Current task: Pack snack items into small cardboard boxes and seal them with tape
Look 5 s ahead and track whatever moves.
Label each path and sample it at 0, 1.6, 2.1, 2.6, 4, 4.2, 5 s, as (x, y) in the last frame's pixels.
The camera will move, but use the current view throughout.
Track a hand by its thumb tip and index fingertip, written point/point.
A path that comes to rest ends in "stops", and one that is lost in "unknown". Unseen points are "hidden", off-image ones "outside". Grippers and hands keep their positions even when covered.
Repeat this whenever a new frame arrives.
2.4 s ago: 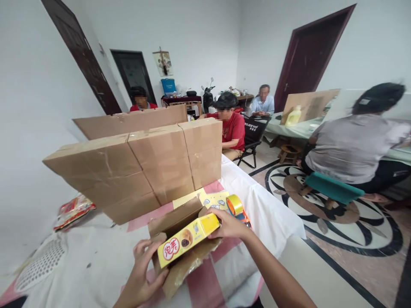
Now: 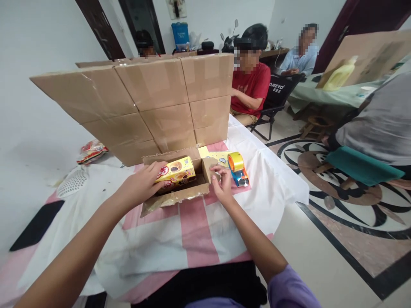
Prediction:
small cardboard box with torn corrugated flaps: (176, 181) (173, 169) (169, 176) (171, 179) (163, 182) (167, 186) (171, 190)
yellow snack box: (174, 172) hidden hidden hidden (163, 179) (167, 181) (172, 180)
right hand: (214, 177)/(218, 176) (207, 186)/(212, 177) (203, 193)/(207, 181) (193, 209)/(198, 171) (193, 205)/(194, 174) (190, 202)/(196, 163) (189, 200)/(196, 165)

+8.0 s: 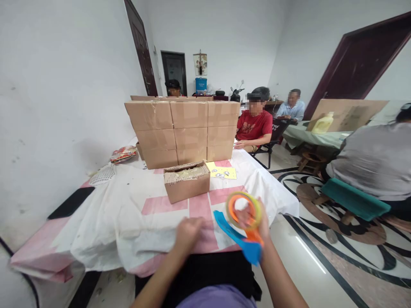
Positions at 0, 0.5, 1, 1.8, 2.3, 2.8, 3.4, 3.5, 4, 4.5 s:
small cardboard box with torn corrugated flaps: (187, 181) (187, 181) (187, 181) (187, 181) (187, 181) (187, 181) (188, 180) (188, 180) (191, 179) (195, 183)
blue and orange tape dispenser with yellow tape: (241, 222) (245, 187) (242, 183) (244, 181) stops
left hand: (199, 222)/(199, 228) (168, 223)/(171, 223) (170, 229)/(173, 230) (173, 233)/(176, 234) (175, 233)/(178, 234) (192, 215)/(197, 215) (189, 180)/(184, 165) (189, 182)/(184, 167) (185, 184)/(192, 175) (182, 187)/(194, 182)
right hand: (268, 203)/(251, 218) (245, 176)/(243, 178) (240, 174)/(246, 169) (243, 173)/(246, 165) (243, 173)/(243, 169) (195, 210)/(195, 211) (202, 166)/(205, 169) (196, 164)/(197, 166) (194, 169)/(195, 160) (204, 196)/(209, 171)

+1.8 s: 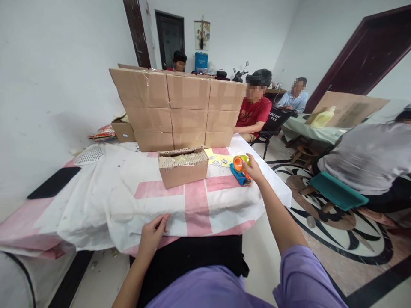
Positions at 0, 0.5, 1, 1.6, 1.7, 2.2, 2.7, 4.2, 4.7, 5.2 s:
small cardboard box with torn corrugated flaps: (184, 167) (184, 167) (184, 167) (185, 165) (185, 165) (187, 164) (192, 169) (245, 140) stops
small cardboard box with taped flap: (123, 129) (123, 129) (123, 129) (123, 129) (123, 129) (123, 129) (123, 129) (123, 129) (116, 118) (104, 137)
left hand: (168, 217)/(170, 217) (170, 217)/(173, 218) (189, 201)/(193, 201) (186, 165)/(181, 149) (186, 168)/(181, 151) (182, 170)/(189, 160) (178, 172)/(191, 168) (123, 120)/(124, 124) (112, 104)/(108, 102) (53, 114)/(47, 110)
right hand: (242, 161)/(245, 154) (241, 161)/(242, 157) (193, 197)/(192, 198) (202, 152)/(205, 155) (194, 148)/(196, 151) (191, 154)/(192, 145) (201, 182)/(207, 157) unknown

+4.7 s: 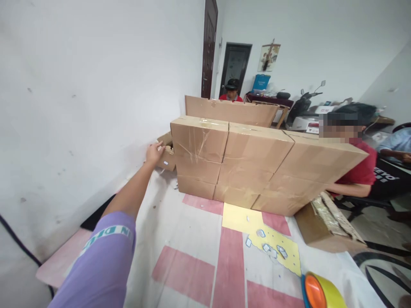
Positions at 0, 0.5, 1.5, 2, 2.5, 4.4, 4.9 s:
small cardboard box with taped flap: (167, 153) (145, 194) (192, 276) (198, 262) (208, 269) (241, 277) (241, 277)
left hand: (166, 146)/(164, 142) (97, 193)/(97, 183) unknown

